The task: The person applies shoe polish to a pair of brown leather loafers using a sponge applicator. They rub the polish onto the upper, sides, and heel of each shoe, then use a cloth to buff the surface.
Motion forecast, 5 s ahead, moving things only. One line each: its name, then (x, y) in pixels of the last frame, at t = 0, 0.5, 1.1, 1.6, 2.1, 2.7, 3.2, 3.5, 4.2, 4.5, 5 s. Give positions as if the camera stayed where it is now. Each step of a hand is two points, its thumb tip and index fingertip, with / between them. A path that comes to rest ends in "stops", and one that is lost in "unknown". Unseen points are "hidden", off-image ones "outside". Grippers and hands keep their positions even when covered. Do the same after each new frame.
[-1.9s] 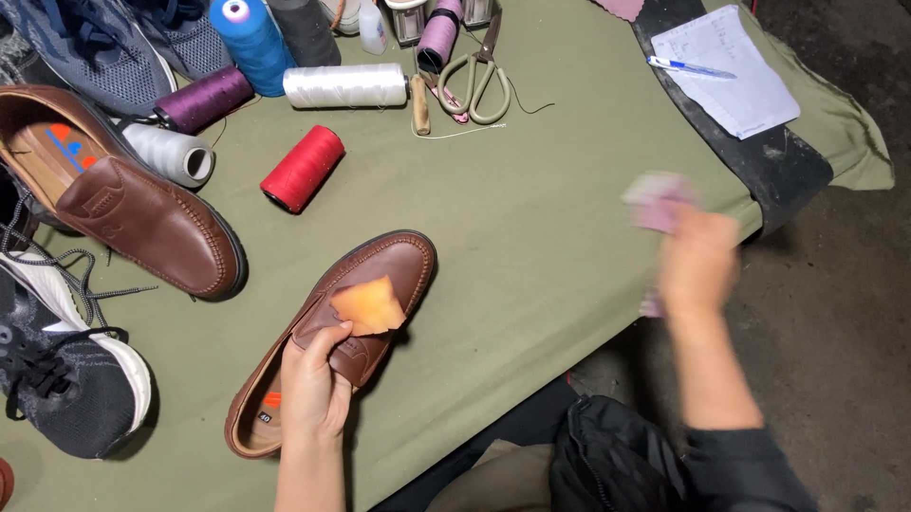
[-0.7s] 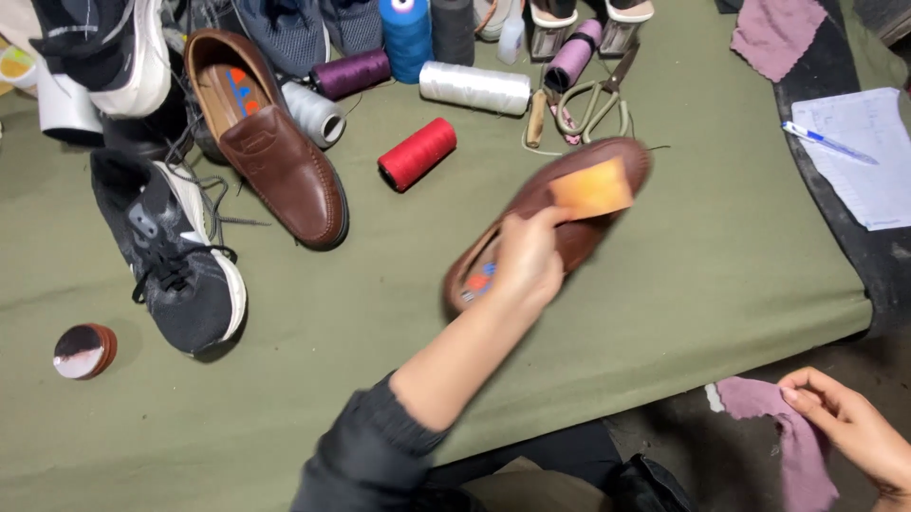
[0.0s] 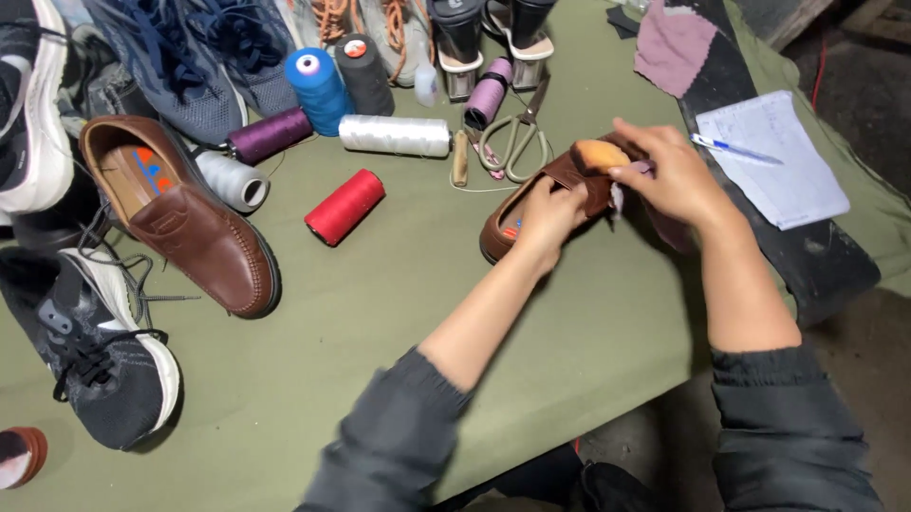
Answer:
brown leather loafer: (567, 192) (563, 194) (398, 322) (401, 320) (403, 316) (366, 283) stops
orange polish sponge: (601, 154) (687, 137) (656, 165) (483, 280) (515, 260) (476, 200) (430, 271) (417, 288) (402, 279) (418, 280) (400, 274)
pink buffing cloth: (658, 210) (677, 216) (614, 226) stops
left hand: (577, 188)/(561, 178) (522, 245)/(520, 228) (312, 355)/(322, 342) (337, 350)/(287, 291) (323, 338)/(301, 307) (296, 340)/(269, 319) (297, 333)/(272, 305) (300, 334)/(273, 305) (302, 335)/(271, 304) stops
right hand: (619, 175)/(625, 131) (692, 159)/(699, 154) (662, 177)/(671, 177) (485, 296)/(488, 264) (522, 256)/(528, 244) (485, 196)/(490, 182) (423, 284)/(427, 258) (415, 298)/(416, 278) (405, 291)/(400, 272) (418, 296)/(413, 279) (404, 288)/(393, 267)

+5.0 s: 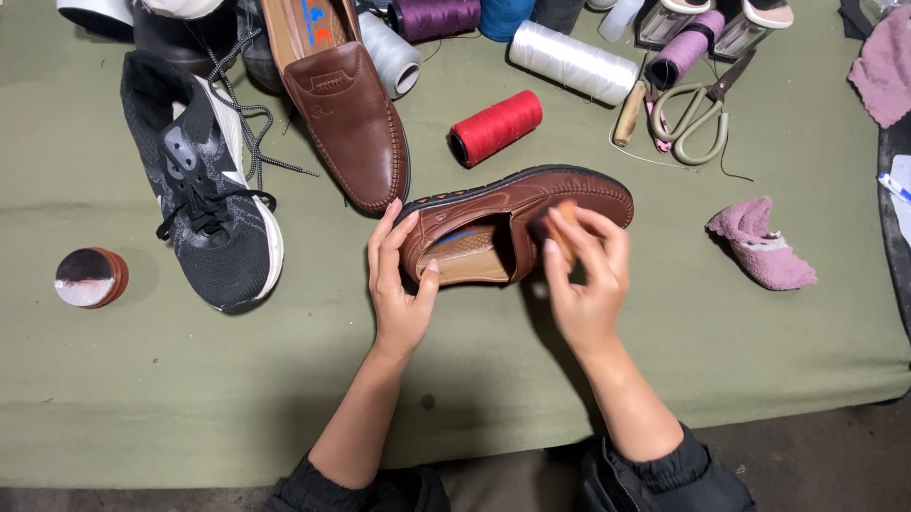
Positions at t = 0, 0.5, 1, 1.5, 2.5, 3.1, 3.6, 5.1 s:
orange polish sponge: (555, 228) (559, 259) (550, 229) (558, 211) (567, 214) (554, 224) (594, 192) (557, 219)
right hand: (551, 243)/(554, 218) (556, 275)/(552, 253) (549, 235)/(552, 213) (554, 225)/(558, 202) (549, 241)/(558, 201) (549, 248)/(549, 214) (619, 239)/(595, 231) (563, 232)/(565, 220)

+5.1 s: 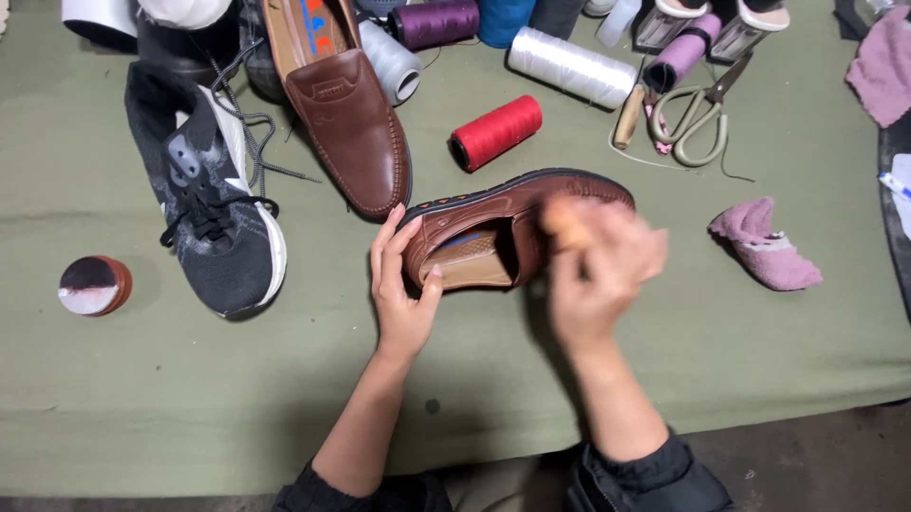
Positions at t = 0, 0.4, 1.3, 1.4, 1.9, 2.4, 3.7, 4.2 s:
brown leather loafer: (517, 229) (512, 229) (516, 228) (514, 229) (519, 229) (523, 231) (525, 267) (525, 270)
orange polish sponge: (561, 222) (641, 212) (639, 241) (630, 210) (622, 232) (562, 279) (507, 308) (721, 319)
left hand: (435, 268)/(417, 222) (433, 266)/(416, 220) (433, 267)/(416, 221) (433, 266)/(417, 222) (435, 267)/(418, 220) (435, 272)/(420, 223) (436, 308)/(400, 248) (428, 306)/(403, 247)
right hand: (567, 235)/(569, 223) (632, 233)/(629, 218) (633, 247)/(623, 259) (623, 228)/(621, 218) (604, 247)/(609, 244) (562, 281)/(565, 259) (517, 326)/(508, 306) (742, 319)/(728, 282)

